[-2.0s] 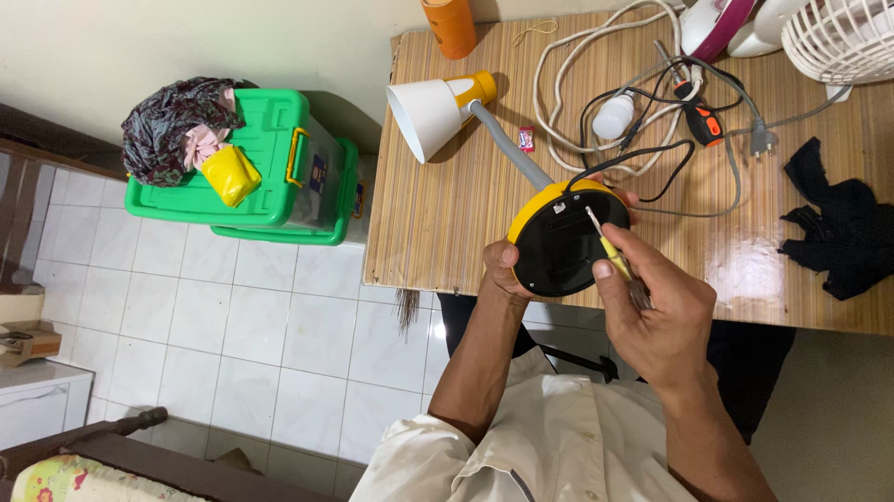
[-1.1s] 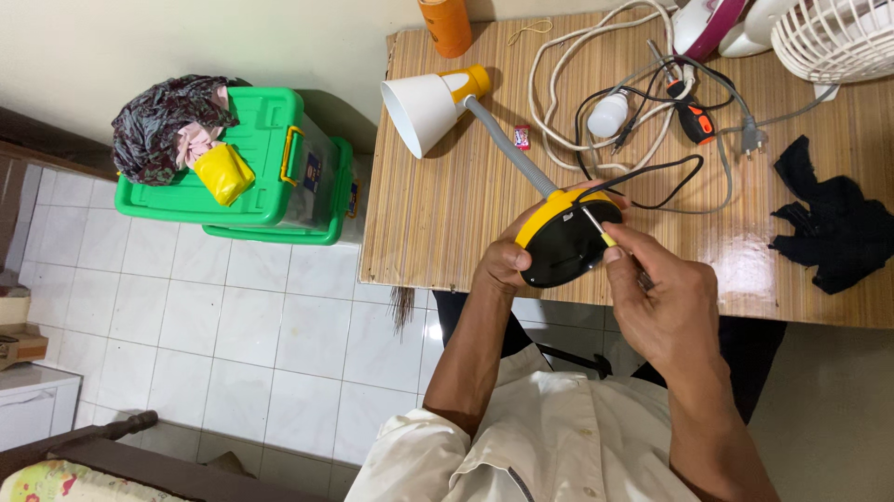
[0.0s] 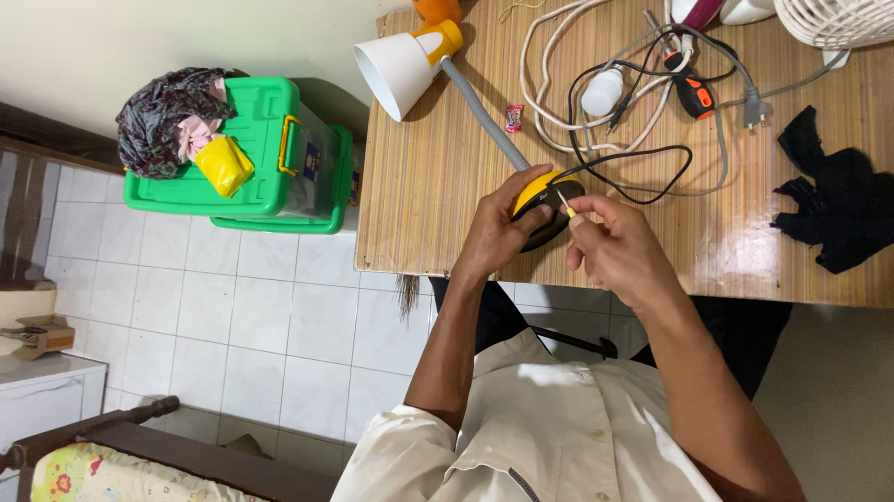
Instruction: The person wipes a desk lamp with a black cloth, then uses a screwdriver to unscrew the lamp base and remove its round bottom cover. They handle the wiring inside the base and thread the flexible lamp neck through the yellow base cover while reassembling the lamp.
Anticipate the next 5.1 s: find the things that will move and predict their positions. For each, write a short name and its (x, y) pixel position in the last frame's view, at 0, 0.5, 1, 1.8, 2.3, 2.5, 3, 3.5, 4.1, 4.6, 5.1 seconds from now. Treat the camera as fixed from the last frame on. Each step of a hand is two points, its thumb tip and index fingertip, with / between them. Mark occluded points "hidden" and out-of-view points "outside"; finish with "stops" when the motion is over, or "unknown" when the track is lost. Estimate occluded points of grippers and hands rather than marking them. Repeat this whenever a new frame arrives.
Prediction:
small yellow screwdriver: (571, 212) (576, 214) (584, 212) (588, 209) (596, 211) (593, 206) (591, 206) (592, 204) (598, 211) (594, 189) (598, 186)
right hand: (572, 220)/(563, 215) (571, 223)/(566, 212) (597, 222)/(588, 195) (586, 214)/(605, 221) (588, 216)/(612, 224) (584, 214)/(609, 222) (593, 205)/(613, 220) (597, 211)/(612, 227) (585, 222)/(611, 215) (573, 182)/(575, 197) (571, 188)/(576, 191)

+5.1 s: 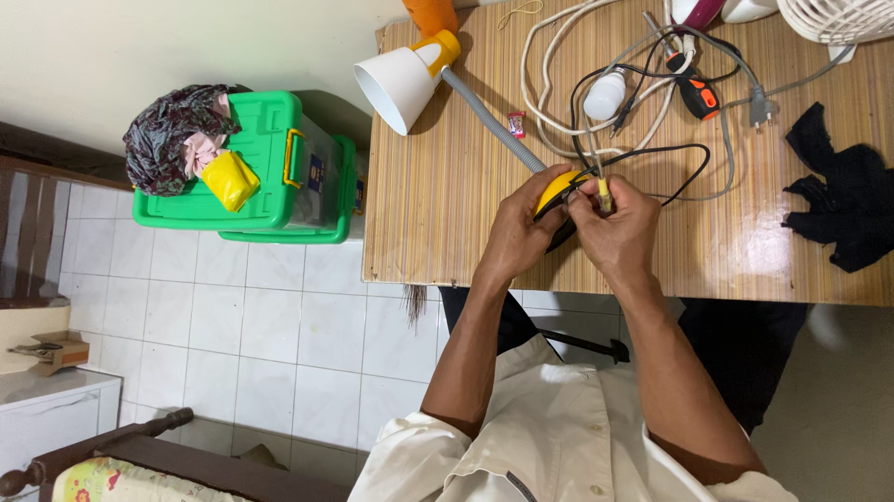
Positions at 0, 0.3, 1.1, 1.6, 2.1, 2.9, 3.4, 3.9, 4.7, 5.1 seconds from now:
small yellow screwdriver: (603, 190) (605, 191) (652, 163) (621, 233) (561, 267) (552, 265) (547, 264) (553, 280) (555, 276) (548, 265)
right hand: (576, 192)/(581, 195) (585, 193)/(585, 199) (638, 160)/(640, 164) (625, 259)/(626, 224) (562, 280)/(556, 256) (560, 281)/(547, 262) (550, 274)/(538, 254) (551, 266)/(542, 292) (562, 271)/(540, 282) (549, 282)/(557, 280)

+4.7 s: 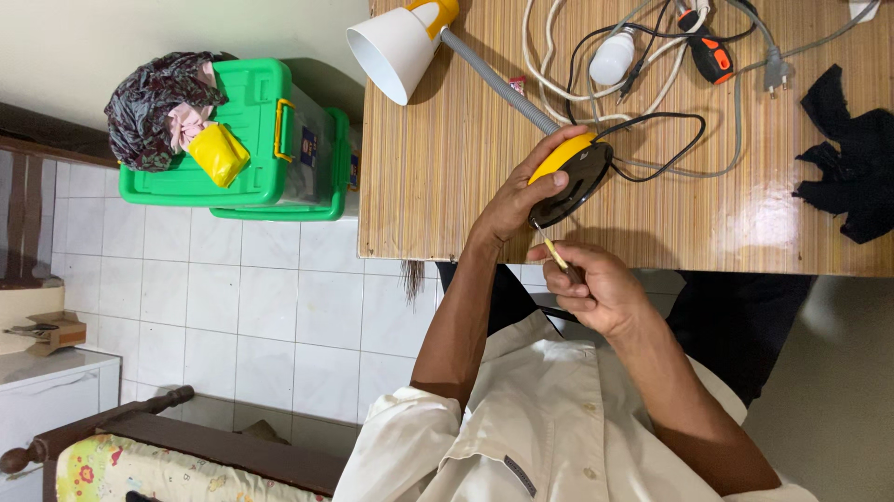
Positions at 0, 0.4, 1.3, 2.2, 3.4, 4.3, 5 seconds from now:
small yellow screwdriver: (555, 252) (548, 241) (552, 243) (559, 242) (556, 236) (568, 216) (573, 217)
right hand: (562, 246)/(540, 258) (549, 258)/(557, 256) (552, 256)/(555, 234) (561, 255)/(572, 260) (558, 243)/(572, 251) (543, 223)/(538, 235) (540, 228)/(541, 232)

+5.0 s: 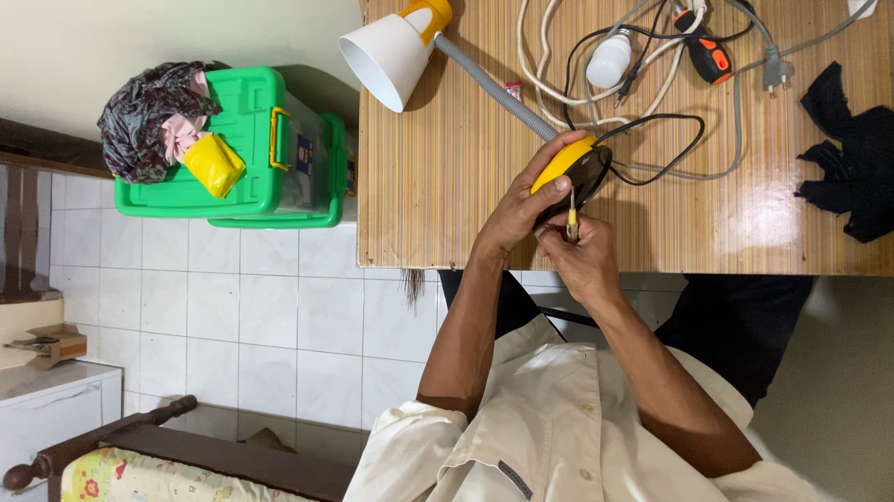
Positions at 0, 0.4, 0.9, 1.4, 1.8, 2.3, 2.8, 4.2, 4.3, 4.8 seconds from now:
yellow and white desk lamp: (493, 88) (494, 89) (494, 88) (494, 92) (505, 90) (497, 74) (464, 57) (467, 73) (468, 75) (487, 100)
small yellow screwdriver: (573, 219) (571, 222) (656, 187) (670, 154) (660, 210) (620, 220) (596, 176) (583, 165) (583, 166) (599, 129)
round black base cover: (580, 183) (579, 183) (574, 192) (573, 192) (580, 178) (563, 160) (505, 138) (514, 168) (514, 168) (538, 202)
left hand: (569, 183)/(576, 135) (570, 185)/(577, 135) (571, 187)/(578, 136) (572, 190)/(576, 140) (569, 215)/(543, 139) (525, 180)/(532, 167) (442, 159)/(468, 124) (442, 177)/(488, 145) (443, 177)/(488, 145) (486, 212)/(515, 186)
right hand: (540, 232)/(541, 235) (539, 236)/(541, 236) (627, 188)/(626, 186) (644, 153)/(644, 158) (643, 222)/(654, 201) (609, 236)/(609, 217) (573, 181)/(581, 173) (563, 181)/(571, 175) (563, 180)/(571, 175) (569, 143)/(572, 137)

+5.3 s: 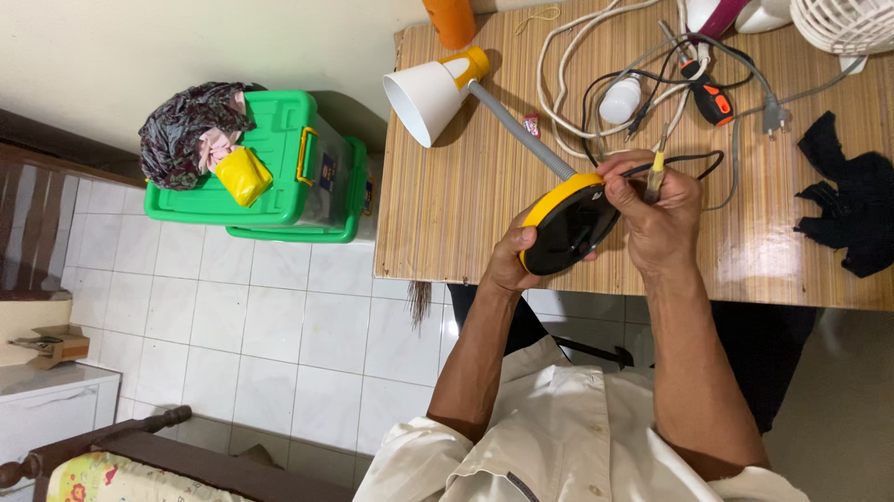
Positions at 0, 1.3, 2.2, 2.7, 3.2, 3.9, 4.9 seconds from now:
yellow and white desk lamp: (520, 132) (528, 131) (532, 130) (530, 123) (538, 123) (536, 120) (533, 118)
small yellow screwdriver: (657, 167) (639, 193) (645, 190) (656, 178) (664, 178) (688, 185) (729, 205)
round black base cover: (570, 229) (592, 225) (600, 219) (609, 216) (618, 209) (627, 226) (667, 235)
left hand: (531, 229)/(582, 192) (557, 231)/(590, 186) (568, 224)/(598, 183) (579, 219)/(600, 176) (590, 216)/(606, 173) (591, 212)/(606, 168) (537, 196)/(573, 169)
right hand: (606, 180)/(613, 177) (563, 226)/(633, 173) (573, 218)/(636, 171) (598, 215)/(627, 166) (599, 204)/(639, 174) (632, 213)/(655, 182) (716, 219)/(720, 201)

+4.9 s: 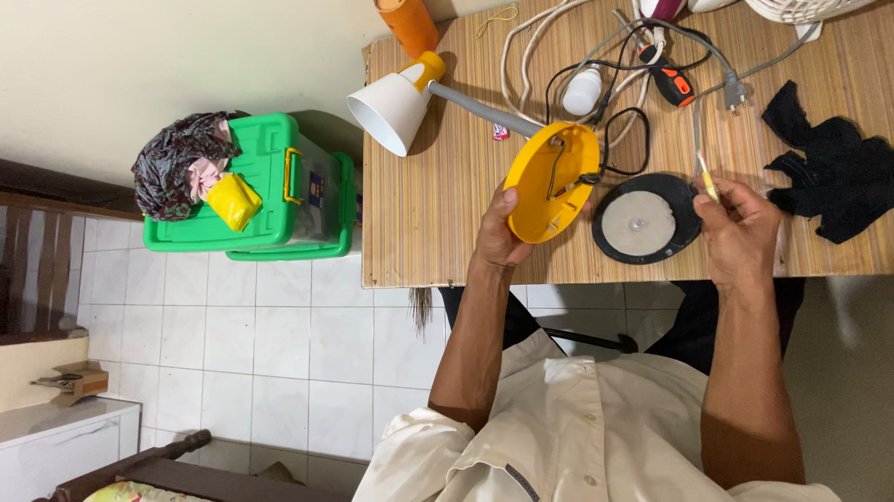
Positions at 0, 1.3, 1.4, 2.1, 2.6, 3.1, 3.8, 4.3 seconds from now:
yellow and white desk lamp: (500, 117) (488, 112) (489, 114) (477, 111) (465, 62) (418, 89) (424, 138) (446, 140)
small yellow screwdriver: (708, 183) (716, 187) (713, 187) (727, 195) (721, 195) (696, 197) (655, 197) (626, 226)
left hand: (511, 193)/(547, 163) (479, 140)/(532, 117) (489, 124)/(539, 111) (544, 129)/(555, 141) (527, 109)/(525, 107) (533, 127)/(531, 124) (464, 154)/(491, 165) (472, 161)/(514, 176)
right hand: (696, 198)/(699, 180) (704, 197)/(711, 180) (701, 199)/(708, 180) (713, 202)/(720, 188) (708, 205)/(714, 189) (685, 209)/(689, 192) (648, 218)/(648, 198) (614, 243)/(623, 230)

